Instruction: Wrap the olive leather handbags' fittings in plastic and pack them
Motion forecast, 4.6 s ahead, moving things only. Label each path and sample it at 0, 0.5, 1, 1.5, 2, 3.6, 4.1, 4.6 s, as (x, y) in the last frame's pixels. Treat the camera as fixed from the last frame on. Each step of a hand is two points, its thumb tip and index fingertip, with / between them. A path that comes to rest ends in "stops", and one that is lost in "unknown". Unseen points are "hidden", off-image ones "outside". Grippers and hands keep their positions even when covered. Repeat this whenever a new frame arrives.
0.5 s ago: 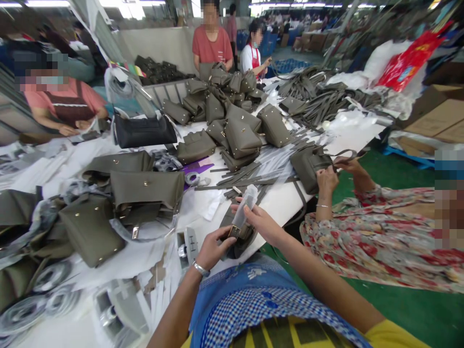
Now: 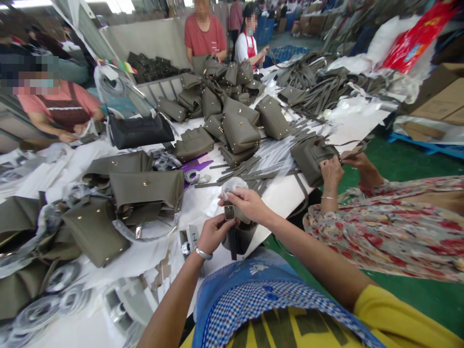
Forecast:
olive leather handbag with buckled strap: (239, 230) (236, 220) (249, 199) (254, 199) (254, 202) (257, 202) (262, 201) (268, 200)
left hand: (234, 222)/(237, 221) (218, 188)/(222, 189) (253, 211)/(247, 205) (292, 220)/(291, 213) (263, 221)/(259, 216) (268, 204)/(265, 205) unknown
right hand: (228, 194)/(222, 197) (235, 218)/(232, 198) (255, 217)/(245, 205) (264, 223)/(257, 213) (278, 223)/(274, 216) (270, 214)/(265, 211) unknown

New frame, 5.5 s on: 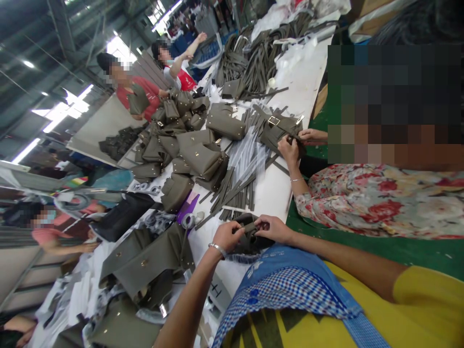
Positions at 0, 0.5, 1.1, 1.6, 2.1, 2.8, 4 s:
left hand: (244, 229)/(242, 234) (251, 232)/(246, 243) (249, 237)/(244, 242) (248, 236)/(243, 240) (247, 241)/(242, 244) (248, 239)/(245, 243) (250, 244)/(249, 246)
right hand: (256, 234)/(255, 227) (258, 238)/(255, 231) (255, 242)/(253, 235) (253, 241)/(251, 234) (252, 244)/(246, 237) (253, 243)/(249, 237) (256, 250)/(252, 241)

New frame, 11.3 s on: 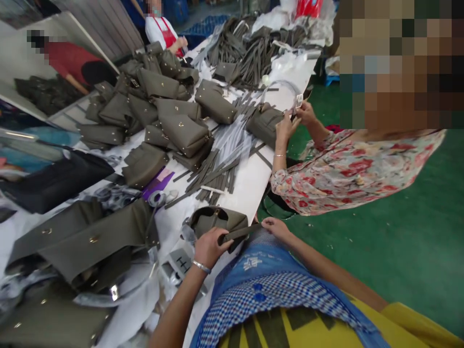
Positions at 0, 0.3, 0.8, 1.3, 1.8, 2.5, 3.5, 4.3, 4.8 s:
olive leather handbag with buckled strap: (220, 229) (222, 222) (220, 227) (217, 227) (217, 235) (213, 234) (215, 228) (211, 231) (206, 230)
right hand: (259, 224)/(260, 227) (264, 217)/(265, 220) (264, 215)/(263, 217) (240, 234)/(242, 240) (238, 246)/(239, 251) (243, 258)/(241, 255) (241, 236)/(244, 237) (238, 231)/(245, 238) (213, 193)/(210, 188)

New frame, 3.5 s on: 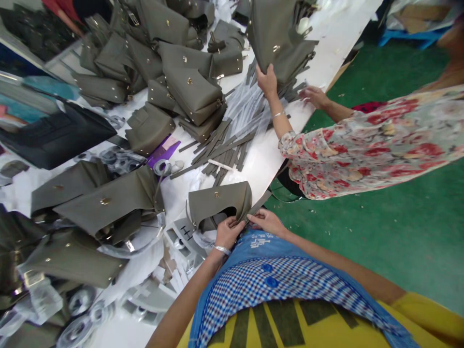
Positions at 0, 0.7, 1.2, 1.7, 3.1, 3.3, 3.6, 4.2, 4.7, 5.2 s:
olive leather handbag with buckled strap: (220, 206) (217, 209) (212, 206) hidden (211, 202) (212, 204) (212, 202) (204, 200) (196, 208) (200, 222)
small white hand tool: (220, 165) (220, 165) (214, 161) (236, 156) (247, 210) (248, 209) (253, 201) (248, 197) (234, 169) (218, 180)
left hand: (247, 223)/(243, 221) (243, 221)/(237, 219) (238, 219)/(232, 218) unknown
right hand: (248, 217)/(250, 218) (245, 212)/(252, 220) (221, 169)/(219, 163) (233, 169)/(232, 166) (243, 215)/(245, 218) (243, 214)/(244, 216) (245, 209)/(246, 210) (238, 206)/(240, 203) (230, 179)/(232, 177) (213, 199)/(214, 224)

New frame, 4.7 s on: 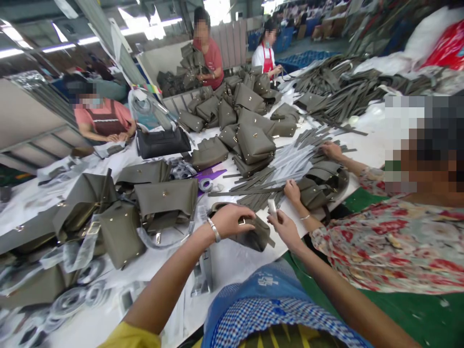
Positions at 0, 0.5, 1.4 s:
olive leather handbag with buckled strap: (243, 228) (241, 242) (244, 239)
small white hand tool: (273, 210) (255, 214) (255, 214)
left hand: (254, 230)/(258, 222) (250, 246)/(257, 242) (259, 239)/(255, 227)
right hand: (269, 217)/(268, 216) (257, 227)/(249, 250) (259, 252)/(258, 246)

